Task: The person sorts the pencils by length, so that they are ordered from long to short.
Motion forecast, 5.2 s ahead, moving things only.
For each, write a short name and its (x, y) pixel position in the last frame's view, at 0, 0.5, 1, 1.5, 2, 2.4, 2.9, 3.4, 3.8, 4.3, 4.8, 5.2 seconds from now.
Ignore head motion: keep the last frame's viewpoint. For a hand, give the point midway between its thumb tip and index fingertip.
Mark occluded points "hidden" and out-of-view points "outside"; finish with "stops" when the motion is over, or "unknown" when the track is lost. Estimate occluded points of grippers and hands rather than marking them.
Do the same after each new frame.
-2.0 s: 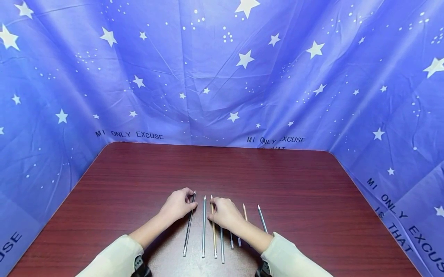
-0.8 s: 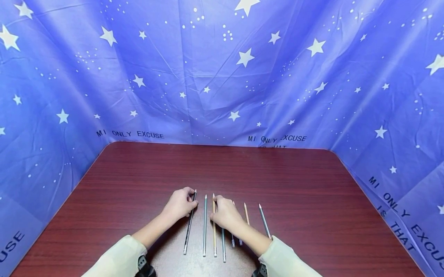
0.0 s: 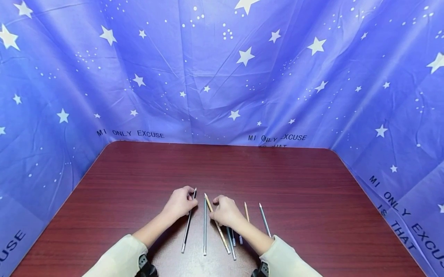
long black pencil: (189, 221) (186, 217) (187, 214) (192, 209) (197, 204) (199, 203) (200, 201) (199, 194) (196, 181) (195, 170) (194, 172) (192, 176)
long yellow pencil: (216, 223) (215, 220) (214, 216) (216, 212) (222, 202) (223, 201) (222, 202) (221, 202) (222, 201) (223, 201) stops
left hand: (197, 198) (194, 197) (193, 192) (196, 185) (200, 181) (201, 178) (201, 176) (201, 168) (197, 159) (198, 149) (197, 154) (196, 161)
right hand: (215, 210) (213, 209) (212, 205) (216, 197) (224, 186) (223, 185) (222, 186) (222, 186) (223, 186) (224, 186) stops

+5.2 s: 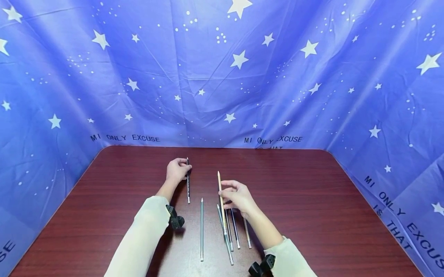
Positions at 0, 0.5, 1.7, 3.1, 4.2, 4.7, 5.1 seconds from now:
long yellow pencil: (222, 205) (222, 201) (209, 186) (198, 182) stops
right hand: (222, 190) (224, 186) (212, 171) (200, 170) (198, 171) stops

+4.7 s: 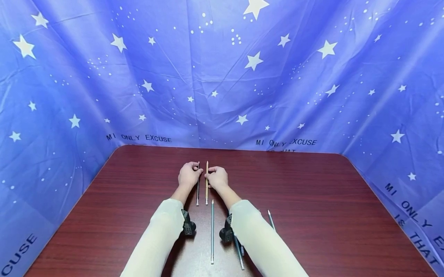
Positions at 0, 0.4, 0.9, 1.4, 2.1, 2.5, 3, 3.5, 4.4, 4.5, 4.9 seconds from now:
left hand: (203, 167) (203, 167) (203, 167) (204, 167) (204, 167) (206, 168) (209, 174) (210, 182) (214, 207) (215, 210) (216, 215)
right hand: (209, 173) (208, 173) (208, 173) (211, 172) (216, 171) (219, 174) (224, 179) (227, 185) (231, 210) (232, 212) (233, 217)

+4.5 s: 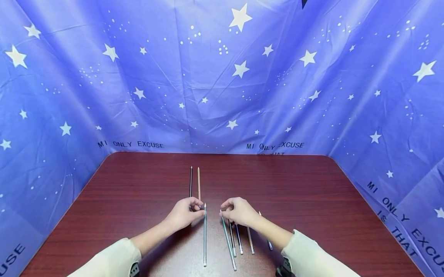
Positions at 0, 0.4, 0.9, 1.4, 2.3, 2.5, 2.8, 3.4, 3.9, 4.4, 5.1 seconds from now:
long teal pencil: (205, 235) (205, 235) (205, 235) (205, 235) (205, 233) (204, 233) (200, 233) (201, 232) (201, 229) (201, 227) (206, 219)
long teal pencil: (228, 239) (228, 239) (228, 239) (228, 239) (228, 239) (227, 239) (227, 239) (229, 238) (227, 233) (226, 228) (224, 219)
left hand: (206, 211) (208, 217) (209, 217) (209, 217) (209, 217) (209, 217) (207, 217) (207, 216) (206, 213) (207, 211) (210, 201)
right hand: (223, 213) (225, 218) (223, 218) (223, 218) (222, 220) (222, 220) (223, 220) (225, 219) (224, 217) (222, 211) (224, 200)

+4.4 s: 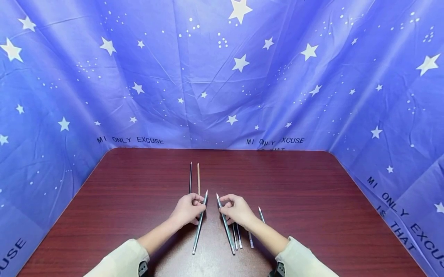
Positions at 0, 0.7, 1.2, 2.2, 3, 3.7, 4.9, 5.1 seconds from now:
long teal pencil: (201, 222) (206, 215) (209, 212) (211, 207) (206, 192) (206, 181) stops
long teal pencil: (225, 223) (224, 214) (225, 210) (226, 210) (227, 209) stops
left hand: (207, 206) (210, 197) (211, 193) (212, 190) (207, 175) (208, 167) (211, 171) (211, 172)
right hand: (221, 207) (224, 196) (226, 191) (226, 192) (227, 190) stops

